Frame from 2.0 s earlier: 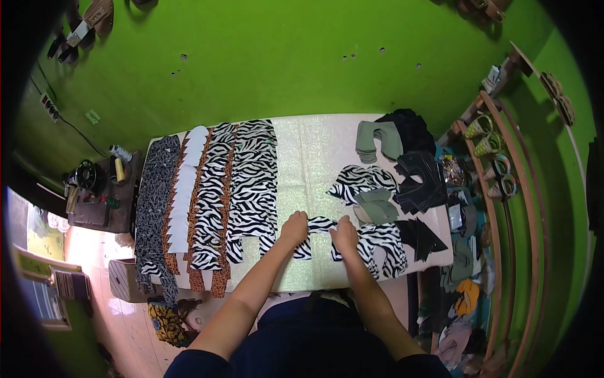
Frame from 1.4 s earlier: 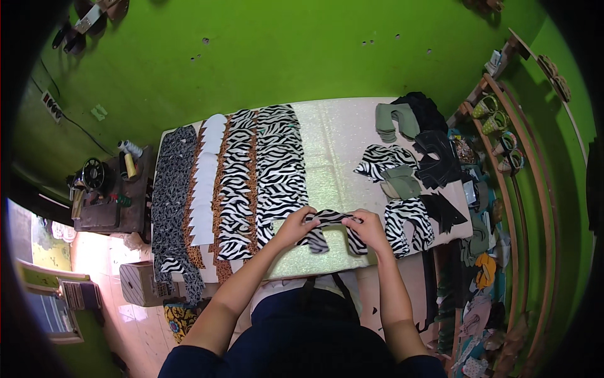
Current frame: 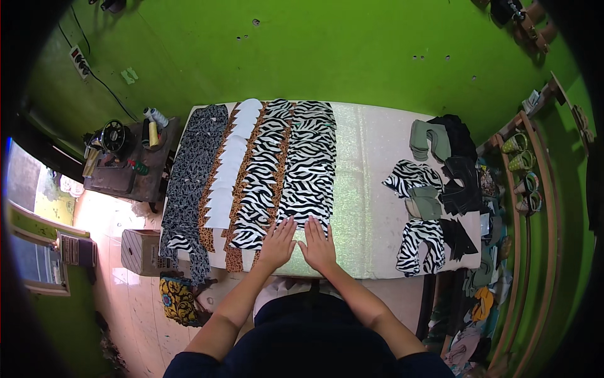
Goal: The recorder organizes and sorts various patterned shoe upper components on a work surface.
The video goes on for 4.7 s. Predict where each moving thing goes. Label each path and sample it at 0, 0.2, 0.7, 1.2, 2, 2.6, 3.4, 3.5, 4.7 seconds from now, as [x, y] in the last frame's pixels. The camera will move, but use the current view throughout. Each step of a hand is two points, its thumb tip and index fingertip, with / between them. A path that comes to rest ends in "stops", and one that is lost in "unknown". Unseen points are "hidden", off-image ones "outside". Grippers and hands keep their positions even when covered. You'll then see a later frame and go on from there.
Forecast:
zebra-print U-shaped shoe upper: [422, 234] [422, 234] [411, 236] [418, 234] [363, 213] [381, 218] [368, 212] stops
zebra-print crescent heel piece: hidden hidden hidden hidden [401, 182] [395, 186] [369, 205] [369, 209] [368, 212]
left hand: [295, 242]/[294, 223] [308, 243]/[306, 224] [405, 247]/[397, 233] [411, 250]/[401, 231] [356, 223]/[342, 206] [372, 215]/[367, 197] [354, 209]/[350, 208] [354, 213]/[350, 212] [349, 214]/[346, 205]
right hand: [300, 242]/[308, 222] [312, 242]/[316, 223] [420, 243]/[423, 229] [424, 247]/[426, 236] [369, 217]/[369, 204] [390, 193]/[388, 188] [374, 213]/[377, 216] [375, 217]/[380, 220] [372, 221]/[377, 214]

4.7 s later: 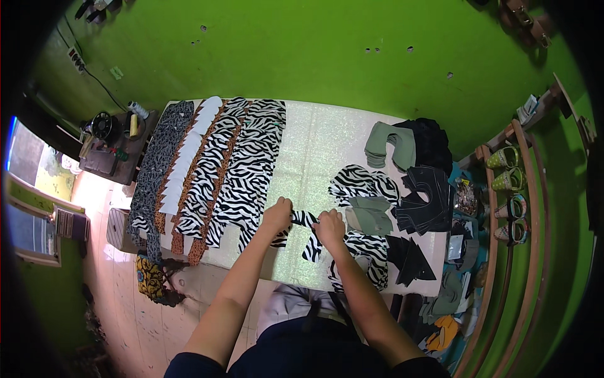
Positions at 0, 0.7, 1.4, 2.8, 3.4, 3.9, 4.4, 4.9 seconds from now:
zebra-print U-shaped shoe upper: [303, 219] [282, 230] [230, 227] stops
zebra-print U-shaped shoe upper: [365, 249] [365, 249] [365, 249] [360, 247] [362, 246] [352, 249] [305, 207] [318, 212]
zebra-print crescent heel piece: [303, 216] [283, 227] [231, 224] stops
left hand: [290, 216]/[289, 206] [271, 232]/[267, 223] [224, 227]/[223, 219] [340, 259]/[339, 240] [349, 257]/[342, 235] [343, 254]/[333, 233] [299, 218]/[287, 200] [313, 196]/[306, 181]
right hand: [314, 226]/[321, 219] [296, 231]/[302, 224] [250, 231]/[256, 221] [370, 257]/[379, 246] [369, 256]/[377, 246] [362, 252]/[369, 242] [315, 213]/[321, 205] [348, 178]/[358, 169]

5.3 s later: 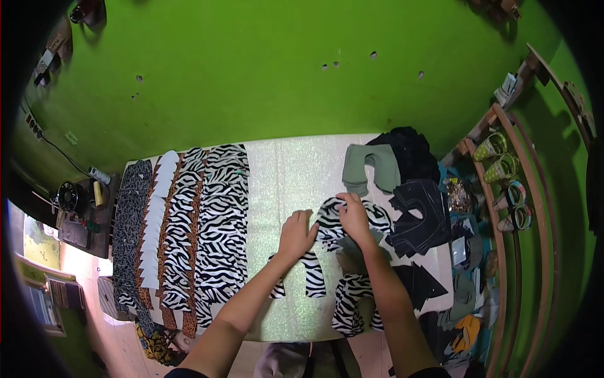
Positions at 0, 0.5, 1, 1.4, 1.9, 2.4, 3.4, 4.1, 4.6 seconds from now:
zebra-print U-shaped shoe upper: [308, 262] [308, 262] [292, 265] [292, 262] [294, 262] [296, 259] [288, 261] [231, 300] [224, 292]
zebra-print crescent heel piece: [331, 212] [299, 240] [292, 259] [291, 256] [293, 257] [295, 255] [287, 259] [230, 297] [224, 289]
left hand: [316, 225]/[309, 212] [286, 247]/[282, 243] [278, 266]/[274, 263] [279, 264]/[274, 260] [276, 273]/[281, 261] [279, 270]/[280, 261] [277, 267]/[270, 259] [213, 304]/[211, 293] [215, 298]/[207, 282]
right hand: [340, 206]/[339, 196] [310, 242]/[311, 237] [310, 259]/[312, 253] [310, 259]/[312, 252] [309, 266]/[312, 256] [307, 274]/[314, 259] [302, 267]/[304, 262] [245, 303]/[252, 295] [244, 298]/[250, 284]

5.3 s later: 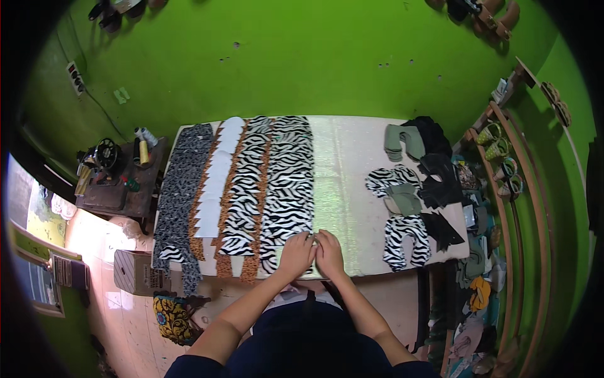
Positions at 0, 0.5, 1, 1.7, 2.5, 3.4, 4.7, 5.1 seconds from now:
zebra-print U-shaped shoe upper: [406, 229] [399, 228] [405, 227] [344, 213] [359, 217] [354, 221] [345, 218] [344, 217]
zebra-print crescent heel piece: hidden hidden hidden [375, 182] [370, 182] [374, 196] [346, 212] [344, 212]
left hand: [314, 247]/[311, 237] [395, 240]/[383, 227] [397, 237]/[389, 220] [339, 223]/[324, 211] [366, 199]/[358, 190] [369, 204]/[369, 203] [336, 218]/[331, 220] [335, 218]/[330, 220]
right hand: [320, 245]/[317, 234] [407, 235]/[408, 225] [408, 235]/[409, 223] [348, 218]/[348, 203] [374, 187]/[375, 170] [378, 206]/[377, 197] [355, 213]/[357, 208] [353, 215]/[357, 211]

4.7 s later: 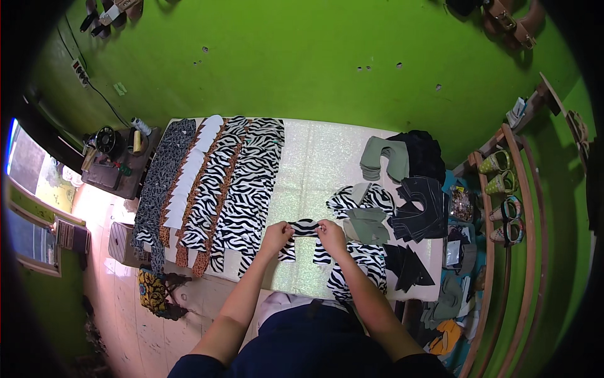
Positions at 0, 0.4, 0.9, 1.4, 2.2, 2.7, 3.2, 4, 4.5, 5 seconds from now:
zebra-print U-shaped shoe upper: [303, 232] [304, 230] [305, 229] [308, 230] [278, 233] [238, 244] [239, 244] [233, 247] stops
zebra-print crescent heel piece: [304, 226] [304, 225] [305, 227] [308, 227] [278, 230] [238, 242] [238, 241] [234, 244] stops
left hand: [293, 231]/[288, 231] [294, 230]/[289, 230] [294, 233]/[287, 225] [289, 230]/[288, 223] [262, 236]/[260, 232] [226, 245]/[225, 239] [237, 260]/[234, 242] [306, 262]/[309, 254] [354, 263]/[353, 250] [354, 258]/[351, 246]
right hand: [315, 229]/[319, 223] [314, 230]/[320, 226] [321, 235]/[326, 227] [325, 234]/[332, 224] [298, 236]/[301, 230] [257, 251]/[263, 243] [243, 261]/[250, 246] [320, 257]/[320, 246] [367, 266]/[371, 256] [371, 261]/[375, 248]

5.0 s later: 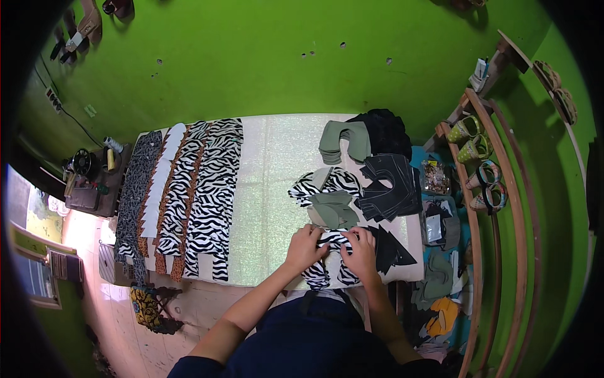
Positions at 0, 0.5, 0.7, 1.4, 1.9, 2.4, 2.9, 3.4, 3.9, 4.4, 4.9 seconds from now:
zebra-print U-shaped shoe upper: [333, 241] [268, 213] [275, 216] [279, 220] [271, 222] [269, 220] [274, 219] [264, 231] [209, 252] [207, 251] [213, 249]
zebra-print crescent heel piece: hidden [305, 188] [305, 188] [295, 197] [272, 218] [272, 218] [275, 217] [265, 229] [212, 248] [211, 248] [216, 244]
left hand: [325, 245]/[321, 233] [263, 220]/[259, 209] [270, 222]/[267, 213] [274, 214]/[270, 207] [260, 224]/[258, 229] [260, 225]/[255, 221] [258, 225]/[261, 212] [252, 235]/[250, 230] [200, 253]/[196, 245] [206, 259]/[200, 243] [215, 267]/[212, 251]
right hand: [344, 246]/[345, 233] [278, 220]/[279, 210] [283, 219]/[285, 209] [307, 196]/[308, 192] [284, 217]/[289, 213] [284, 221]/[288, 212] [286, 223]/[293, 211] [281, 234]/[285, 227] [227, 254]/[232, 248] [224, 258]/[230, 246] [219, 266]/[221, 252]

